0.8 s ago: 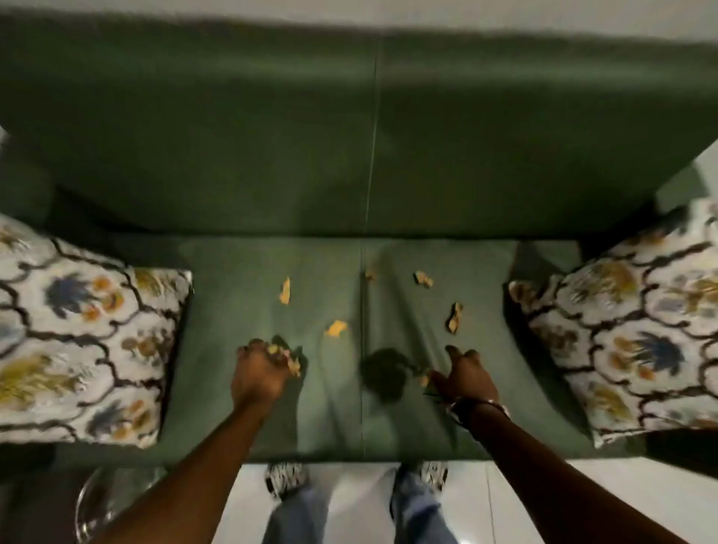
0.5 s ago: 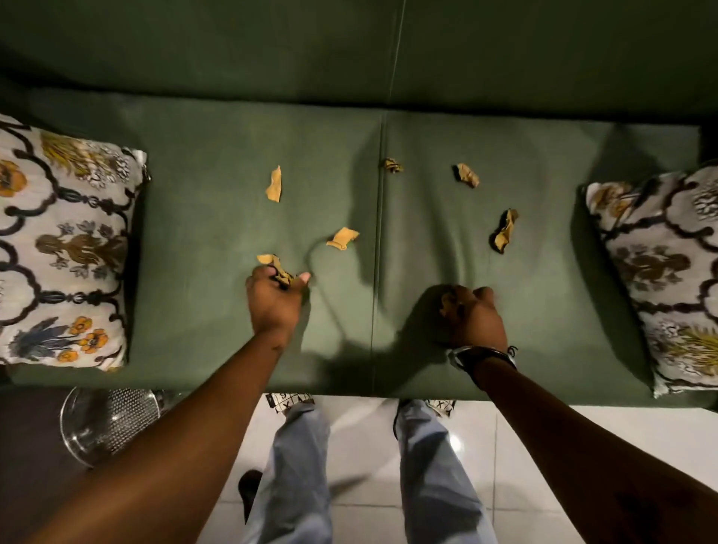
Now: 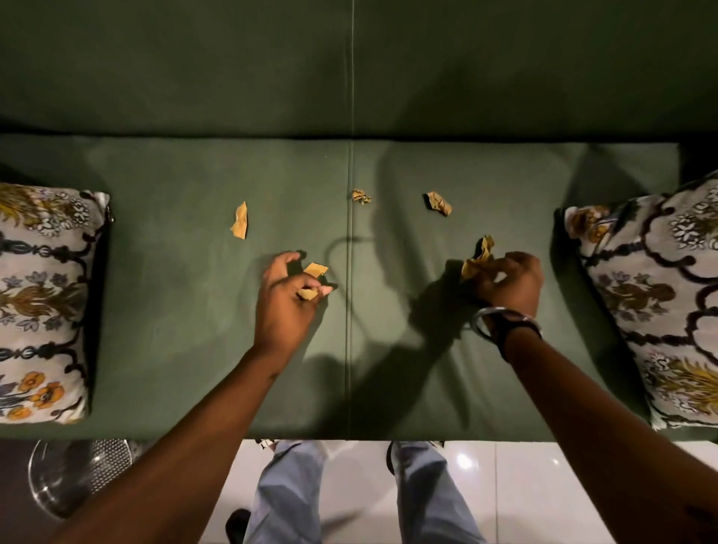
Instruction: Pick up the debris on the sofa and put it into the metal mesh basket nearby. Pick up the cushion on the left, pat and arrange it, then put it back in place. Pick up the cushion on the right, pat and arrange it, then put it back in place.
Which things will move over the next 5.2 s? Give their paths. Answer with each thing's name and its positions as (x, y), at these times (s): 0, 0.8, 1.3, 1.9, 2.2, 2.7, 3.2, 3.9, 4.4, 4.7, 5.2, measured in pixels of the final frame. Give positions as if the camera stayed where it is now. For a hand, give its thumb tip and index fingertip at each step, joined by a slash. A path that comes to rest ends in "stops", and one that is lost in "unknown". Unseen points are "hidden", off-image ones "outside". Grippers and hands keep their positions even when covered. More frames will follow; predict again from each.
yellow debris scrap: (314, 273) (295, 277) (169, 391) hidden hidden hidden hidden hidden hidden hidden hidden
yellow debris scrap: (482, 251) (423, 223) (282, 337) hidden hidden hidden hidden hidden hidden hidden hidden
small crumpled debris scrap: (360, 196) (360, 196) (360, 196) (360, 196) (360, 196) (347, 214) hidden hidden hidden hidden hidden
floral patterned cushion: (43, 301) (43, 301) (43, 301) (43, 301) (43, 301) (43, 301) (43, 301) outside (9, 50) outside outside
floral patterned cushion: (662, 303) (662, 303) (662, 303) (662, 303) (662, 303) (662, 303) (662, 303) (662, 303) (662, 303) (662, 303) outside
left hand: (325, 290)/(319, 292) (300, 283)/(293, 281) (186, 390)/(167, 403) (23, 505)/(30, 502) (132, 347)/(127, 342) (239, 236)/(242, 241) (28, 481)/(29, 485) outside outside outside outside
right hand: (475, 276)/(481, 269) (438, 188)/(433, 207) (290, 322)/(278, 334) (79, 473)/(79, 470) (260, 280)/(262, 260) (353, 207)/(353, 211) (50, 484)/(51, 472) outside (87, 133)/(135, 99) (252, 197)/(300, 174) outside

